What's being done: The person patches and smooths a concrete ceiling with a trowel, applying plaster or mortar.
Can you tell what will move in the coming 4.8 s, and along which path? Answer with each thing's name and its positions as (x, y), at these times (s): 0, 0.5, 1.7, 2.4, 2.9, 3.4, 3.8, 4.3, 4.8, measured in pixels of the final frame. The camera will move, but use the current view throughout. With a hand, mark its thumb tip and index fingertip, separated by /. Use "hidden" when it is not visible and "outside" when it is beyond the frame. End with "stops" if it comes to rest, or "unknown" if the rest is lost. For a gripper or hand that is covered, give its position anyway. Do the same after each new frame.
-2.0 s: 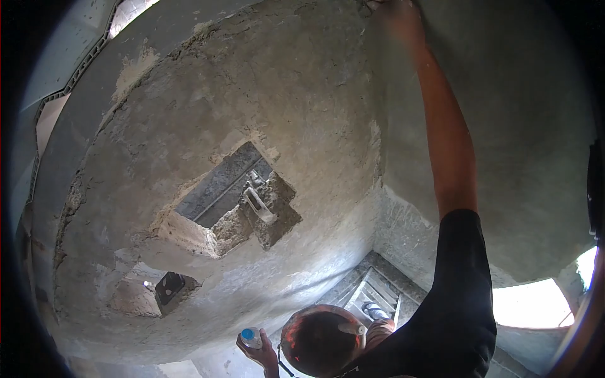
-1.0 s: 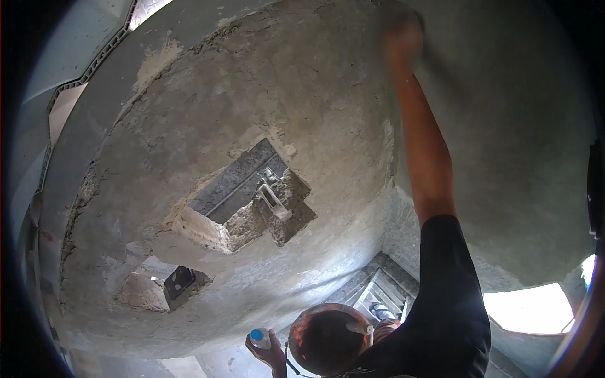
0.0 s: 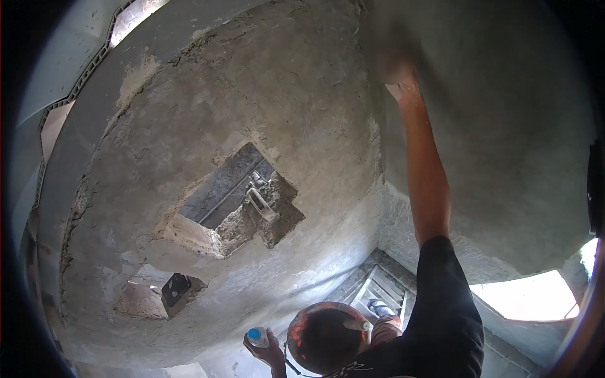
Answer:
right hand: (388, 48)/(391, 44) (374, 15)/(375, 17) (388, 49)/(387, 45) (363, 26)/(359, 3) (369, 25)/(371, 5) (375, 33)/(371, 7) (378, 47)/(376, 24) (375, 37)/(378, 18) (369, 34)/(371, 13)

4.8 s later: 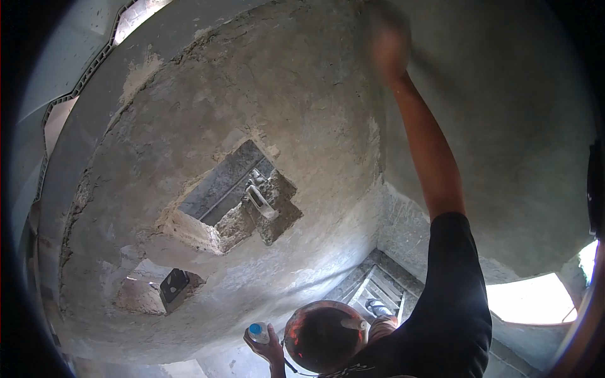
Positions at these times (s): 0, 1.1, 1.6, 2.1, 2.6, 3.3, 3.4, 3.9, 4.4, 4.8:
right hand: (369, 34)/(371, 13) (376, 73)/(373, 54) (371, 55)/(375, 38) (373, 63)/(377, 48) (371, 69)/(375, 59) (381, 41)/(383, 31) (381, 34)/(383, 22) (381, 65)/(386, 59) (375, 45)/(374, 30) (377, 49)/(376, 34)

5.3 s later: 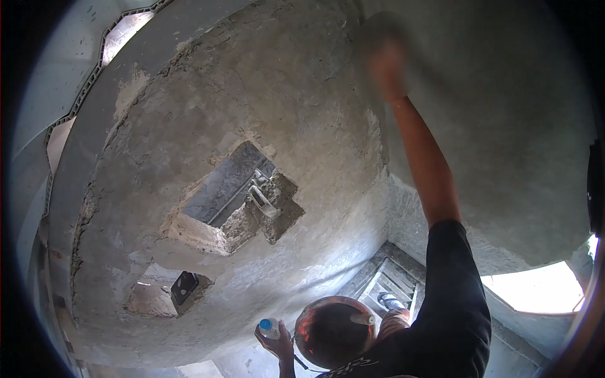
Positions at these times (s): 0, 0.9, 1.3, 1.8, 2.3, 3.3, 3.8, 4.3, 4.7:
right hand: (366, 43)/(374, 32) (376, 34)/(376, 31) (361, 36)/(364, 21) (368, 36)/(372, 21) (369, 32)/(372, 21) (370, 39)/(375, 30) (373, 48)/(378, 37) (375, 42)/(382, 32) (360, 43)/(363, 33)

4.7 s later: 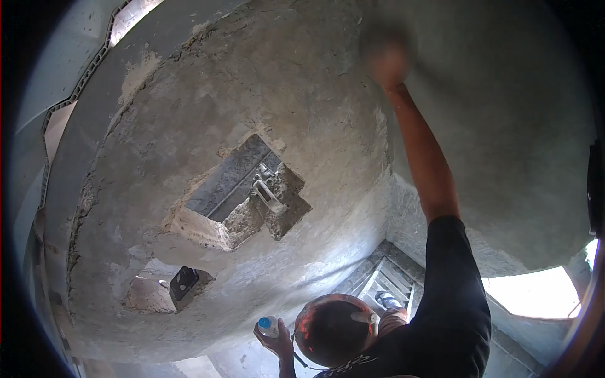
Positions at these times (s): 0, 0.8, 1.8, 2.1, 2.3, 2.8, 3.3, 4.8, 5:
plastic water bottle with blue cap: (268, 327) (268, 328) (269, 327) (271, 326) (269, 327) (269, 327) (269, 327) (338, 298) (341, 298)
small cement-covered smoothing pad: hidden hidden hidden hidden hidden (380, 9) (392, 47) (367, 276) (376, 274)
left hand: (280, 322)/(261, 322) (280, 323)/(261, 323) (281, 323)/(262, 322) (281, 322)/(262, 322) (281, 323)/(263, 322) (282, 322)/(262, 321) (281, 322)/(262, 322) (341, 305)/(335, 286) (347, 301)/(350, 281)
right hand: (374, 41)/(378, 31) (377, 32)/(382, 24) (378, 29)/(381, 18) (382, 46)/(381, 32) (375, 30)/(380, 19) (381, 25)/(382, 13) (387, 58)/(389, 41) (363, 278)/(361, 272) (380, 272)/(374, 267)

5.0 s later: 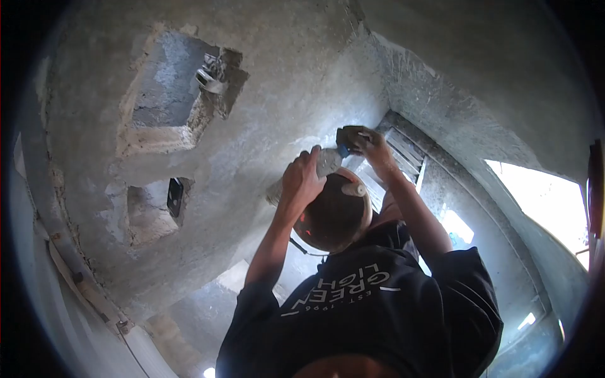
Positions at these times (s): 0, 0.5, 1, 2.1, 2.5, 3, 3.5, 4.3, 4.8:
plastic water bottle with blue cap: (312, 170) (314, 162) (284, 156) (276, 234) (278, 232) (279, 233) (279, 232) (276, 233) (251, 235)
small cement-covered smoothing pad: (350, 138) (363, 139) (459, 131) hidden hidden hidden hidden (296, 209) outside
left hand: (320, 173)/(317, 149) (320, 161)/(321, 142) (294, 161)/(274, 145) (282, 227)/(267, 232) (285, 225)/(269, 230) (286, 226)/(270, 230) (286, 225)/(269, 230) (283, 226)/(267, 231) (256, 224)/(243, 230)
right hand: (352, 134)/(346, 130) (366, 136)/(361, 133) (450, 132)/(452, 131) (328, 205)/(323, 202) (339, 207)/(340, 206) (333, 209)/(329, 206) (349, 194)/(347, 202) (298, 204)/(295, 202) outside

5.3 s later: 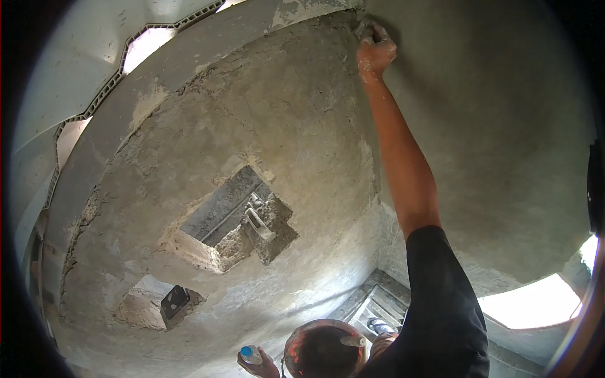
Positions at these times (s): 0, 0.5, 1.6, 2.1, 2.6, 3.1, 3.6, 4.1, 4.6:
small cement-covered smoothing pad: (366, 31) (363, 24) (364, 46) (348, 51) (344, 30) (346, 27) (352, 27) (362, 24) (365, 53)
right hand: (367, 31)/(371, 25) (358, 26)/(367, 14) (358, 55)/(360, 45) (344, 50)/(344, 39) (342, 49)/(343, 34) (344, 32)/(345, 18) (348, 33)/(348, 19) (358, 32)/(368, 13) (363, 70)/(366, 53)

